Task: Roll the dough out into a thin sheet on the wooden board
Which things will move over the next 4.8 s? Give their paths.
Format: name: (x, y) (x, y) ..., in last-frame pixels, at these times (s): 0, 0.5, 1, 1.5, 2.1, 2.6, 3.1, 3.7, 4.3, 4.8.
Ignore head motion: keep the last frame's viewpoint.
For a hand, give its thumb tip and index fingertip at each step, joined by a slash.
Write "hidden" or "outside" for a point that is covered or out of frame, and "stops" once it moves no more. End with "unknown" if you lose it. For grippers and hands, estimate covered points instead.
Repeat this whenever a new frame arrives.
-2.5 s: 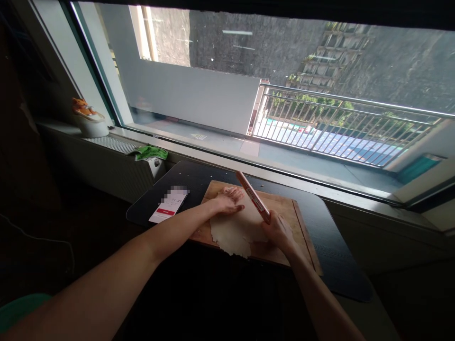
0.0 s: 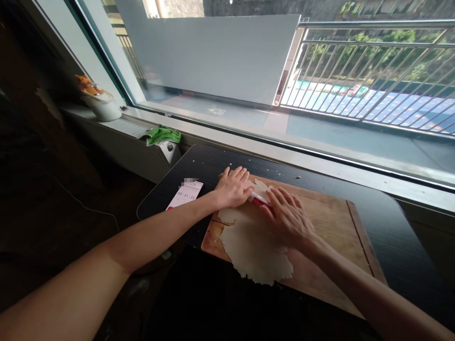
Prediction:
wooden rolling pin with red and white label: (259, 201) (261, 199) (259, 198) (260, 197) (261, 192) (262, 191) (261, 191) (263, 184) stops
left hand: (253, 186)/(250, 173) (255, 183)/(252, 172) (256, 186)/(252, 173) (255, 184)/(251, 172) (258, 176)/(253, 174) (260, 175)/(255, 164) (259, 176)/(255, 165) (261, 167)/(257, 157) (260, 163)/(257, 154) (261, 159)/(257, 151)
right hand: (262, 206)/(264, 191) (263, 201)/(265, 186) (262, 203)/(263, 187) (262, 202)/(262, 188) (269, 188)/(269, 181) (270, 184)/(271, 177) (268, 186)/(273, 173) (274, 172)/(280, 163) (273, 171)/(277, 166) (275, 168)/(276, 164)

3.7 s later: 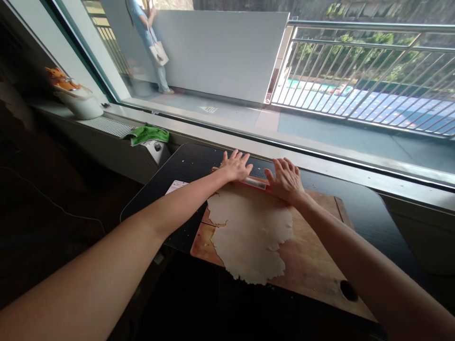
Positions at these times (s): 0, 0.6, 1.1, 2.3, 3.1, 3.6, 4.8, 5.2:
wooden rolling pin with red and white label: (255, 182) (255, 181) (255, 180) (251, 186) (252, 178) (251, 180) (250, 193) (250, 185)
left hand: (252, 165)/(248, 154) (252, 161)/(248, 152) (252, 156)/(249, 149) (250, 171)/(247, 162) (249, 157)/(241, 151) (248, 162)/(240, 157) (247, 180)/(247, 171) (248, 171)/(245, 163)
right hand: (266, 169)/(271, 159) (265, 168)/(269, 163) (266, 165)/(268, 161) (256, 180)/(260, 173) (265, 165)/(270, 159) (265, 168)/(267, 163) (253, 196)/(253, 183) (258, 180)/(258, 176)

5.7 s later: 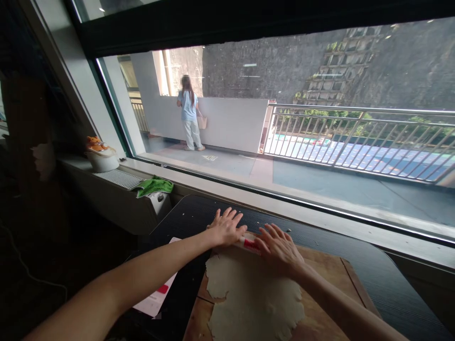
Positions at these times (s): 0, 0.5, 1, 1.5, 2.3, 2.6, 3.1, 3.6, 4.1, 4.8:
wooden rolling pin with red and white label: (250, 244) (249, 249) (249, 252) (249, 253) (247, 236) (247, 249) (246, 247) (243, 246) (242, 246) (242, 237)
left hand: (246, 226)/(242, 215) (246, 232)/(244, 221) (244, 237)/(243, 226) (242, 237)/(243, 227) (239, 212)/(234, 202) (237, 231)/(237, 222) (235, 231)/(235, 224) (232, 232)/(233, 222) (233, 230)/(233, 221) (231, 221)/(231, 212)
right hand: (257, 239)/(258, 230) (258, 241)/(257, 233) (256, 251)/(253, 241) (256, 255)/(254, 241) (259, 220)/(263, 212) (254, 245)/(254, 236) (252, 246)/(251, 234) (250, 250)/(248, 240) (249, 247)/(245, 239) (250, 228)/(252, 222)

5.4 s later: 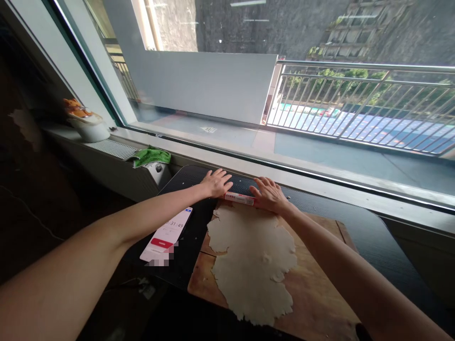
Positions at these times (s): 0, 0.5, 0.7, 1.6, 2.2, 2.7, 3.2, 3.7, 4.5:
wooden rolling pin with red and white label: (240, 199) (241, 201) (240, 206) (243, 218) (242, 215) (241, 215) (240, 220) (240, 223) (242, 215)
left hand: (232, 184)/(231, 178) (232, 187)/(230, 179) (227, 193)/(228, 184) (247, 197)/(243, 184) (244, 193)/(238, 179) (242, 198)/(237, 183) (240, 202)/(237, 186) (240, 207)/(236, 191) (242, 197)/(237, 182)
right hand: (250, 187)/(252, 180) (247, 195)/(255, 185) (243, 212)/(251, 198) (258, 206)/(264, 197) (265, 203)/(266, 196) (262, 209)/(262, 203) (261, 212)/(262, 202) (259, 217)/(260, 207) (261, 204)/(263, 198)

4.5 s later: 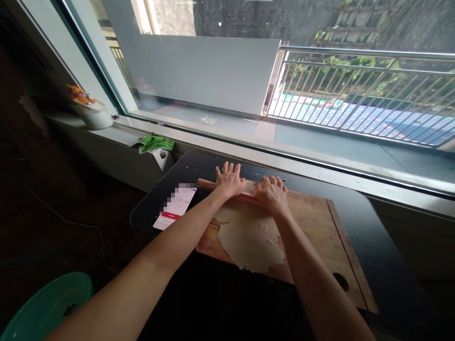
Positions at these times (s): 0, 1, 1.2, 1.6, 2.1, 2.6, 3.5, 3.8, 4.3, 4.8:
wooden rolling pin with red and white label: (242, 195) (241, 193) (238, 205) (240, 196) (244, 190) (248, 191) (246, 187) (245, 185) (246, 184) (237, 199)
left hand: (242, 179)/(238, 166) (245, 171)/(241, 160) (241, 190)/(239, 175) (244, 177)/(240, 167) (246, 166)/(240, 161) (243, 179)/(242, 170) (249, 174)/(245, 169) (249, 169)/(247, 164) (249, 169)/(245, 160) (233, 200)/(236, 189)
right hand: (260, 185)/(262, 181) (262, 179)/(263, 176) (255, 198)/(253, 191) (258, 185)/(258, 180) (259, 177)/(257, 173) (259, 187)/(257, 185) (261, 178)/(260, 175) (263, 174)/(263, 170) (263, 174)/(265, 169) (260, 216)/(249, 200)

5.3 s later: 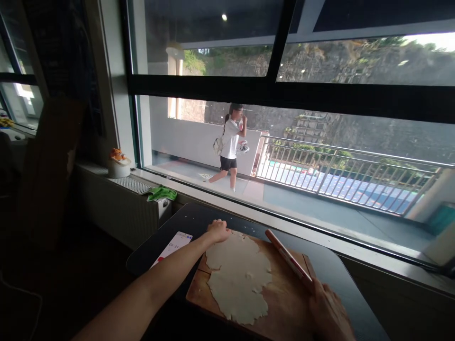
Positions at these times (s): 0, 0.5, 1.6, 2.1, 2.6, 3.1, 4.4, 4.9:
wooden rolling pin with red and white label: (292, 260) (279, 257) (274, 256) (274, 256) (275, 258) (273, 256) (249, 257) (248, 253)
pale sheet of dough: (238, 275) (239, 281) (239, 282) (250, 270) (247, 279) (242, 278) (246, 284) (246, 284)
left hand: (230, 230)/(226, 228) (237, 240)/(228, 237) (237, 247)/(235, 244) (239, 243)/(237, 242) (232, 233)/(229, 238) (228, 245)/(227, 240) (239, 234)/(236, 226) (240, 232)/(237, 223)
right hand: (319, 292)/(308, 280) (291, 282)/(287, 276) (287, 284)/(286, 283) (288, 286)/(288, 286) (288, 285)/(287, 285) (286, 285)/(287, 284) (261, 247)/(262, 243) (259, 246)/(260, 237)

